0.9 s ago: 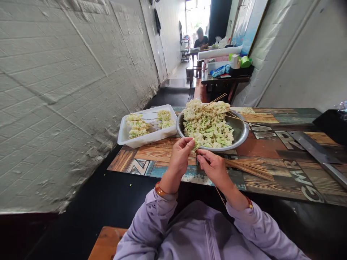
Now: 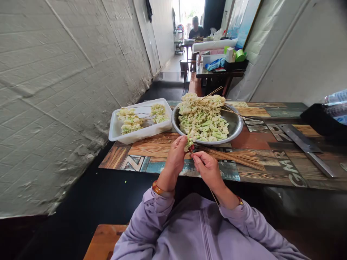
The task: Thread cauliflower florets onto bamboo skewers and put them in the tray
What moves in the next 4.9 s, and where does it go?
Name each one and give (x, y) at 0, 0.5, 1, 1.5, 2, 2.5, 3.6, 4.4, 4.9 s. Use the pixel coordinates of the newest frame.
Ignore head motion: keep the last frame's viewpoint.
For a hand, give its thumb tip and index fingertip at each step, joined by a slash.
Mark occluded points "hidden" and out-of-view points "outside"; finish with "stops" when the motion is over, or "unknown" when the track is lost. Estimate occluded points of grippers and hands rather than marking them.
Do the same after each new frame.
bamboo skewer with cauliflower: (202, 170) (206, 168) (215, 163) (217, 159) (217, 159) (216, 158) (215, 153) stops
small cauliflower floret: (188, 143) (197, 138) (203, 143) (209, 142) (208, 143) (209, 141) hidden hidden hidden
left hand: (189, 136)/(189, 141) (196, 136)/(196, 142) (196, 136)/(197, 135) (192, 124)/(194, 124) (188, 129)/(190, 127) (192, 117)/(189, 114) (194, 125)/(197, 121) (195, 124)/(194, 125) (195, 125)/(194, 126)
right hand: (194, 156)/(190, 158) (199, 155)/(196, 159) (208, 150)/(204, 155) (211, 152)/(208, 155) (210, 151)/(208, 155) (210, 152)/(207, 155) (209, 146)/(206, 149) stops

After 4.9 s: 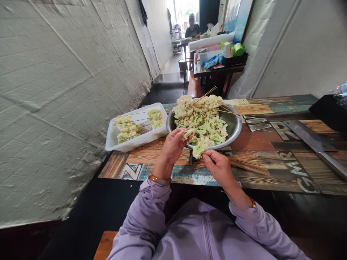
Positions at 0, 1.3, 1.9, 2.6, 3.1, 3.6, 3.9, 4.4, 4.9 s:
bamboo skewer with cauliflower: (211, 162) (212, 164) (213, 164) (214, 166) (215, 171) (218, 166) (213, 172) (208, 165) (213, 161)
pale cauliflower floret: (188, 134) (189, 135) (189, 136) (190, 137) (193, 139) (201, 144) (193, 150) (194, 147) (199, 145)
left hand: (187, 133)/(187, 133) (190, 134)/(190, 134) (195, 137)/(193, 134) (199, 136)/(195, 137) (201, 139)/(199, 141) (200, 142)/(201, 137) (200, 147)/(199, 148) (191, 142)/(190, 139) (190, 135)/(195, 130)
right hand: (203, 156)/(201, 158) (205, 156)/(203, 160) (206, 157)/(203, 161) (208, 158)/(205, 162) (209, 160)/(206, 165) (212, 158)/(208, 162) (205, 164)/(201, 164) (203, 161)/(199, 164) (210, 158)/(206, 158)

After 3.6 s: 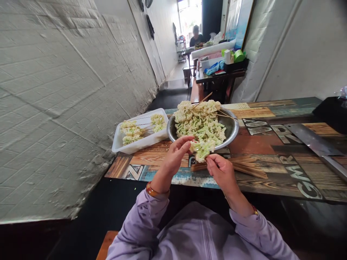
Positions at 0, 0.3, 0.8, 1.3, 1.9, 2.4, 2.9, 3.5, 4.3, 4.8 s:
bamboo skewer with cauliflower: (213, 167) (208, 173) (204, 166) (209, 163) stops
pale cauliflower floret: (195, 146) (189, 152) (190, 149) (196, 147) (196, 146) (197, 144) (194, 147) stops
cauliflower floret with green stem: hidden hidden hidden hidden (184, 130) (193, 129) (195, 132) (196, 134) (194, 132) (194, 132)
left hand: (194, 144)/(196, 140) (194, 149)/(194, 150) (186, 144)/(186, 142) (189, 138)/(195, 133) (189, 128)/(187, 122) (192, 129)/(192, 128) (194, 134)/(193, 131) (192, 135)/(194, 133) (192, 134)/(192, 131) (192, 136)/(191, 132)
right hand: (206, 159)/(204, 164) (200, 165)/(197, 166) (199, 163)/(196, 165) (206, 160)/(202, 160) (206, 160)/(202, 159) (206, 158)/(202, 158) (204, 158)/(200, 159) stops

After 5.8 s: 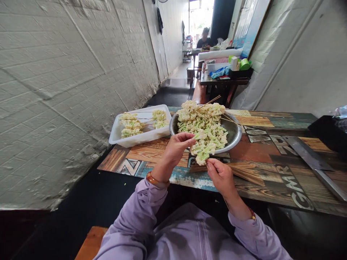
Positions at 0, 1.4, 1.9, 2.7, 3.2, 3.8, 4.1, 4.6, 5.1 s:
bamboo skewer with cauliflower: (212, 168) (206, 176) (206, 176) (205, 177) (203, 177) (201, 176) (200, 178) (201, 179) (205, 173)
pale cauliflower floret: (197, 149) (190, 155) (191, 156) hidden hidden hidden hidden hidden hidden
cauliflower floret with green stem: (200, 135) (191, 141) (192, 142) (191, 144) (190, 145) (189, 144) (189, 147) (192, 150) (197, 144)
left hand: (199, 141)/(196, 139) (188, 143)/(186, 145) (189, 146)/(187, 148) (189, 145)/(192, 151) (191, 149)/(191, 154) (182, 143)/(189, 145) (188, 146)/(190, 149) (191, 150)/(192, 152) (172, 135)/(185, 138)
right hand: (208, 163)/(203, 164) (201, 169)/(197, 170) (202, 171)/(198, 171) (201, 169)/(196, 170) (199, 169)/(196, 171) (196, 167)/(193, 172) (194, 168)/(193, 173) (195, 168)/(194, 175) (200, 162)/(199, 170)

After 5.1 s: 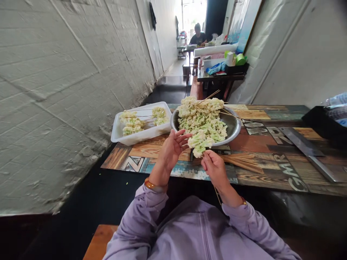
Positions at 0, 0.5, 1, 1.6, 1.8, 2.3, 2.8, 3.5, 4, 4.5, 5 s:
bamboo skewer with cauliflower: (208, 163) (198, 167) (190, 164) (171, 156) (144, 142) (146, 121) (147, 121) (147, 118) stops
cauliflower floret with green stem: (200, 136) (188, 137) (177, 136) (166, 127) hidden hidden hidden hidden hidden hidden hidden
left hand: (175, 129)/(187, 132) (183, 143)/(183, 138) (166, 142)/(170, 140) (172, 148)/(174, 153) (151, 137)/(153, 141) (142, 120)/(144, 122) (149, 121)/(150, 123) (147, 120)/(149, 121) (150, 116)/(151, 113) (174, 133)/(174, 131) (189, 150)/(191, 150)
right hand: (204, 153)/(203, 162) (193, 154)/(190, 158) (189, 163)/(186, 164) (173, 161)/(170, 158) (176, 162)/(173, 159) (175, 167)/(171, 166) (175, 166)/(171, 166) (175, 166)/(170, 166) (175, 165)/(170, 163) (177, 164)/(172, 163) (215, 154)/(211, 151)

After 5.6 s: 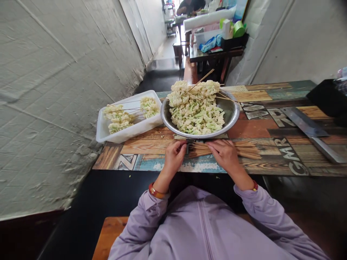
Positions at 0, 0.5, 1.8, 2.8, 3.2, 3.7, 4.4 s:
bare bamboo skewer: hidden hidden hidden hidden hidden (192, 164) (226, 151)
left hand: (186, 145)/(189, 144) (197, 145)/(198, 144) (167, 144)/(167, 147) (158, 143)/(159, 145) (126, 147)/(126, 150) (165, 149)/(166, 153) (193, 154)/(190, 141)
right hand: (210, 147)/(206, 145) (208, 147)/(205, 146) (207, 150)/(204, 147) (208, 148)/(206, 147) (210, 150)/(207, 148) (200, 171)/(192, 159) (222, 149)/(217, 145)

